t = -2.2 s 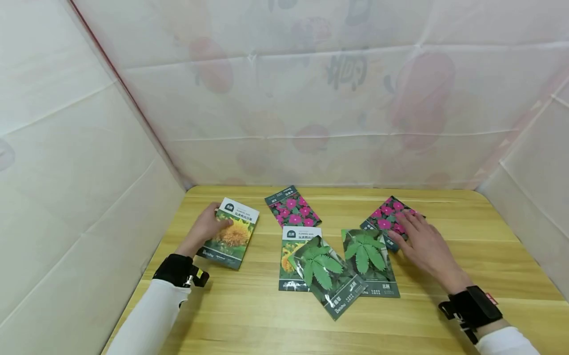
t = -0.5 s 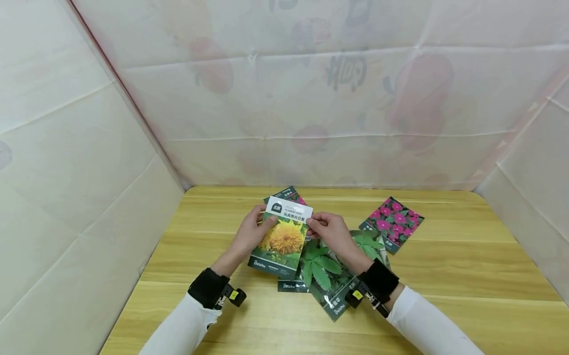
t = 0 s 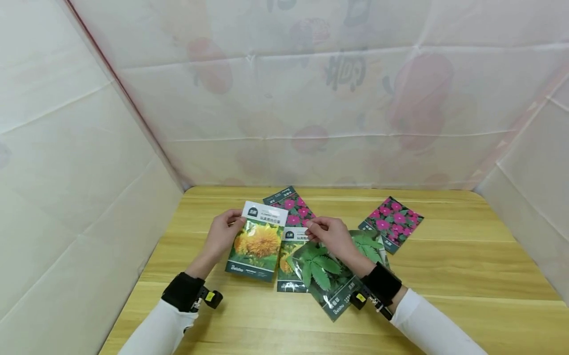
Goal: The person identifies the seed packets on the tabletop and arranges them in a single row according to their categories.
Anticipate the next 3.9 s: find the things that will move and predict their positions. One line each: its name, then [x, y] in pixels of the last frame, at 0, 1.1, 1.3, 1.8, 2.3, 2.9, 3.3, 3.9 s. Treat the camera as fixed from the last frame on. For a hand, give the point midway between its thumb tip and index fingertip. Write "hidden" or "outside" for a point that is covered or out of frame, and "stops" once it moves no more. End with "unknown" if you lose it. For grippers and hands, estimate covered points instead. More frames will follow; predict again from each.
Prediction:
yellow sunflower seed packet: [258, 241] [221, 257] stops
yellow sunflower seed packet: [297, 259] [297, 259] [297, 259] [297, 259] [297, 259] [298, 259] [298, 260] [306, 251]
left hand: [240, 217] [203, 243] [203, 243] [211, 233] [262, 238] [276, 245] [275, 247] [274, 240]
right hand: [303, 226] [320, 230] [323, 231] [325, 229] [304, 233] [295, 236] [298, 238] [310, 222]

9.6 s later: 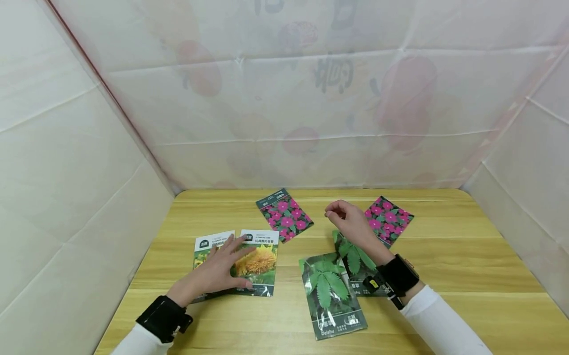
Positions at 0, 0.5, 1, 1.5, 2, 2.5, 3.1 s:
left hand: [248, 269] [221, 268] [225, 266] [244, 267] [244, 264] [264, 237] [273, 230]
right hand: [322, 214] [322, 214] [321, 215] [323, 217] [324, 216] [336, 232] [335, 271]

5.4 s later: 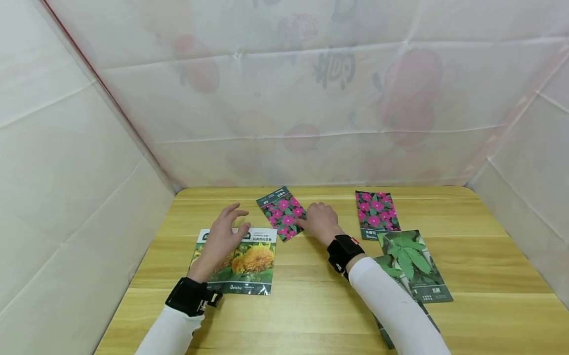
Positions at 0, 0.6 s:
right hand: [300, 225] [312, 220]

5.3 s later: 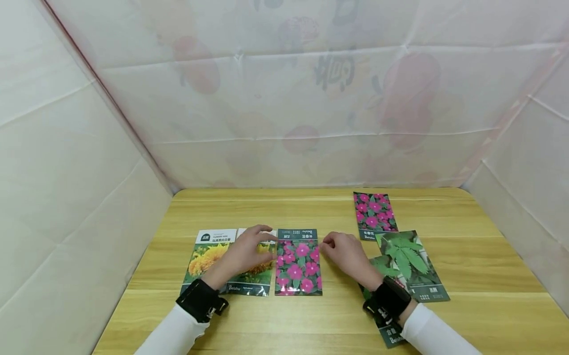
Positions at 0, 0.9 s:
right hand: [317, 249] [306, 257]

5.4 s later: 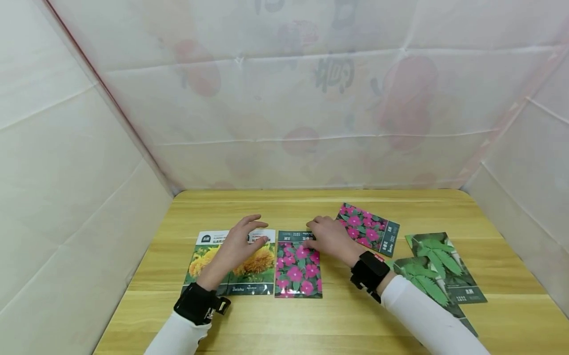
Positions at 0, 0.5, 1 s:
right hand: [302, 238] [307, 246] [317, 240]

